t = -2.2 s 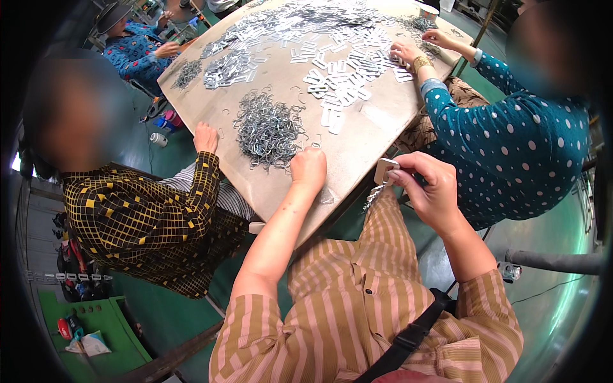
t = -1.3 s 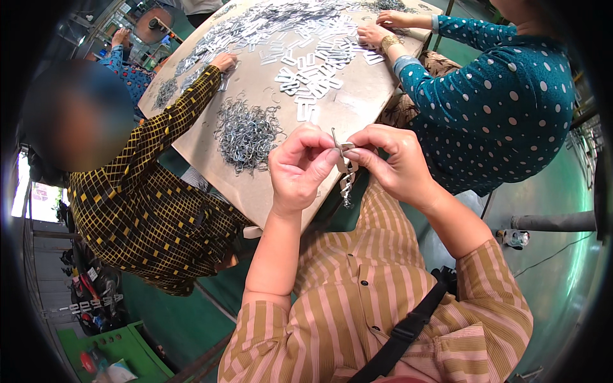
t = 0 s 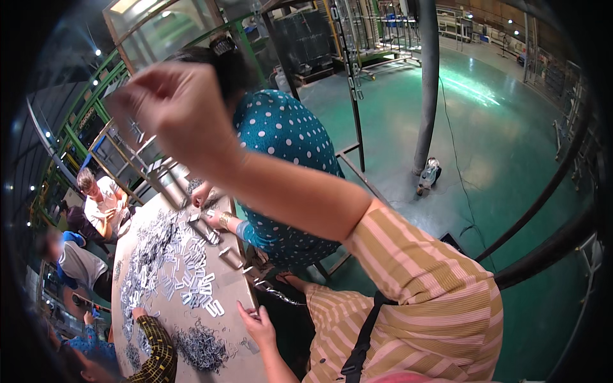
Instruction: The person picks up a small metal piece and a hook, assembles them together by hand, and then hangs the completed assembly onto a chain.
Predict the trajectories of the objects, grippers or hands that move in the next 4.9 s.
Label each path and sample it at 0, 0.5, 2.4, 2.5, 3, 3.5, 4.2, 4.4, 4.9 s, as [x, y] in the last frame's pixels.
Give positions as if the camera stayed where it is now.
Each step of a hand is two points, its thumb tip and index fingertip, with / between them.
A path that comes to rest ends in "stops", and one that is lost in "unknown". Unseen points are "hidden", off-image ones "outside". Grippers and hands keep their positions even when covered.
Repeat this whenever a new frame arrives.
long chain of metal plates and hooks: [196, 220] [372, 136] [498, 133] [498, 139] [498, 139] [510, 150] [515, 125] [515, 122] [512, 143]
left hand: [262, 308]/[239, 302] [277, 314]/[259, 300] [268, 322]/[255, 309] stops
right hand: [121, 96]/[121, 106] outside [565, 73]/[564, 75] [562, 107]/[562, 111] [480, 204]/[491, 201] [488, 189]/[505, 193] [539, 54]/[539, 60] [536, 53]/[539, 60] [530, 111]/[533, 112]

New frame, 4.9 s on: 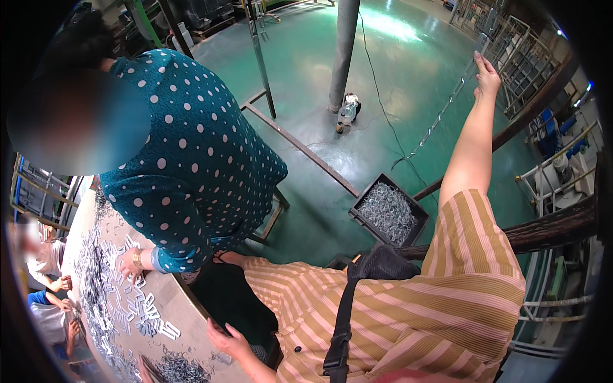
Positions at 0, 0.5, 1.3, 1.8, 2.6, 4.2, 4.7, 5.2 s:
long chain of metal plates and hooks: [463, 83] [448, 75] [444, 88] [437, 86] hidden hidden hidden hidden
short chain of metal plates and hooks: hidden hidden hidden [402, 146] [358, 139] [240, 342] [236, 341] [235, 338]
left hand: [226, 326]/[210, 319] [226, 328]/[209, 320] [227, 328]/[210, 320] [227, 328]/[211, 319] [227, 322]/[215, 317] [235, 344]/[229, 343] [238, 344]/[236, 344] [240, 342]/[239, 342]
right hand: [477, 51]/[478, 52] [445, 79]/[451, 78] [417, 125]/[423, 124] [413, 125]/[417, 123] [364, 120]/[364, 115] [240, 336]/[235, 335] [210, 327]/[201, 322] [177, 322]/[168, 313]

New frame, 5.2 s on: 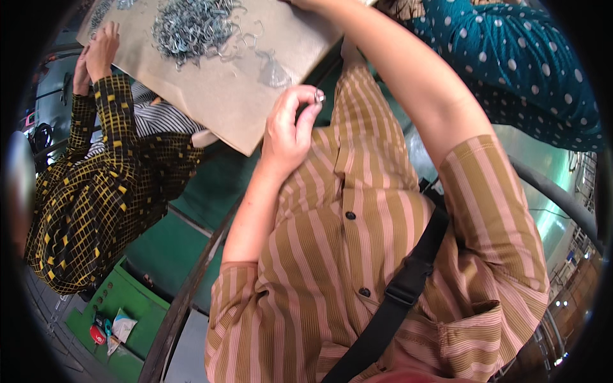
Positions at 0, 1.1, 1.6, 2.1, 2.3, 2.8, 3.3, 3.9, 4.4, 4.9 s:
short chain of metal plates and hooks: [319, 97] [313, 91] [323, 83] [340, 91] [332, 86] [328, 101] [317, 106] [321, 86] [323, 77] [332, 75]
slotted metal plate: hidden [312, 70] [329, 75] [339, 75] [331, 76] [329, 94] [318, 103] hidden hidden hidden
slotted metal plate: hidden outside outside outside outside outside outside [319, 60] [323, 65] [329, 58]
small wire hook: hidden hidden hidden [305, 40] [324, 75] hidden hidden hidden hidden hidden
left hand: [313, 106]/[315, 104] [306, 93]/[305, 88] [264, 28]/[261, 29] [301, 52]/[301, 51] [320, 83]/[317, 81] [315, 97]/[314, 93] [310, 107]/[308, 103] [314, 90]/[311, 86] [255, 37]/[253, 38] [277, 41]/[274, 42]
right hand: outside [318, 74]/[315, 67] [334, 83]/[333, 76] [343, 79]/[344, 75] [333, 86]/[336, 80] [296, 6]/outside outside [317, 58]/[303, 40] [328, 65]/[309, 43] [337, 61]/[314, 23]

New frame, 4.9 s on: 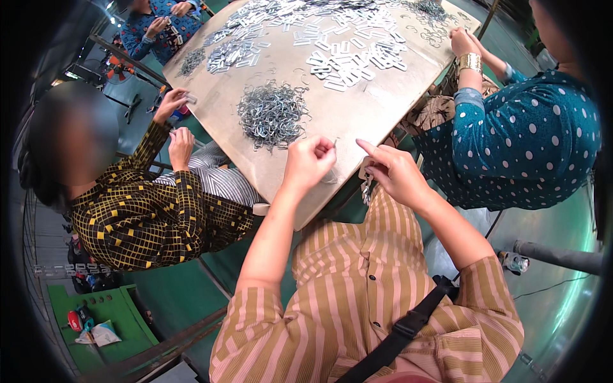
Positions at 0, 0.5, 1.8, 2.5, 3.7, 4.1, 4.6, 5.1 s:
short chain of metal plates and hooks: [367, 182] [358, 171] [357, 197] [352, 195] [358, 182] [353, 193] [346, 184] [350, 207]
slotted metal plate: hidden hidden [341, 145] [347, 175] [359, 173] [351, 179] [346, 179] hidden
small wire hook: [335, 142] [356, 167] [358, 196] hidden hidden hidden hidden hidden
small wire hook: hidden hidden hidden hidden [312, 145] [345, 177] [340, 176] hidden
left hand: [331, 151]/[329, 151] [353, 175]/[352, 170] [351, 199]/[350, 195] [347, 195]/[344, 193] [313, 153]/[308, 153] [346, 184]/[346, 180] [340, 181]/[338, 178] [346, 194]/[345, 193]
right hand: [371, 171]/[357, 142] [363, 180]/[351, 130] [353, 145]/[353, 133] [352, 183]/[348, 181] [363, 182]/[362, 178] [356, 190]/[354, 183] [354, 184]/[352, 178] [347, 143]/[349, 140]

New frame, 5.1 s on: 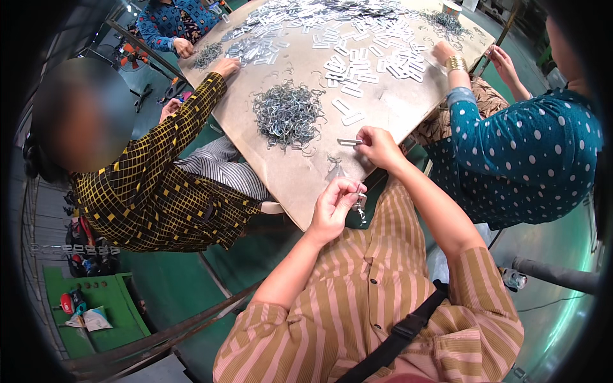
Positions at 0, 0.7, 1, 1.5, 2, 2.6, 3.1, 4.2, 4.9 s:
short chain of metal plates and hooks: [360, 208] [366, 184] [371, 189] [373, 192] [379, 186] [362, 195] [372, 183] [368, 181] [370, 198]
slotted metal plate: [350, 143] [370, 175] [376, 176] [376, 176] [377, 177] [367, 175] hidden hidden hidden
slotted metal plate: [352, 118] [352, 118] [352, 118] [352, 118] [352, 118] [352, 118] [352, 118] [370, 164] [371, 186]
left hand: [357, 194]/[356, 193] [334, 173]/[337, 168] [309, 159]/[309, 156] [306, 153]/[305, 155] [350, 167]/[350, 166] [359, 175]/[362, 172] [368, 186]/[368, 183] [362, 187]/[360, 185] [303, 129]/[284, 112]
right hand: [360, 146]/[362, 144] [376, 178]/[378, 178] [379, 181]/[379, 176] [382, 174]/[381, 168] [380, 177]/[380, 158] [370, 183]/[371, 160] [373, 187]/[368, 163] [372, 171]/[374, 166] [382, 191]/[383, 185]

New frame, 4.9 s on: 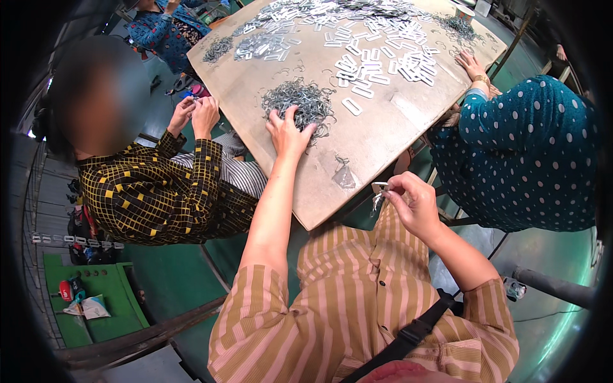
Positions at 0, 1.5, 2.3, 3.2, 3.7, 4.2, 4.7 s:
short chain of metal plates and hooks: [378, 197] [366, 199] [367, 197] [364, 197] [367, 195] [371, 200] [377, 199]
slotted metal plate: [380, 186] [365, 192] [366, 193] [364, 191] [367, 190] hidden hidden
small wire hook: hidden hidden [300, 168] [327, 174] [363, 188] hidden hidden
left hand: [312, 125]/[293, 107] [322, 160]/[319, 162] [301, 171]/[302, 169] [323, 178]/[327, 168] [360, 195]/[358, 190] [362, 203]/[366, 199] [370, 207]/[367, 203]
right hand: [391, 191]/[392, 185] [376, 198]/[378, 193] [378, 200]/[380, 195] [376, 202]/[377, 195] [377, 202]/[378, 196] [358, 116]/[368, 108] [347, 114]/[354, 102]

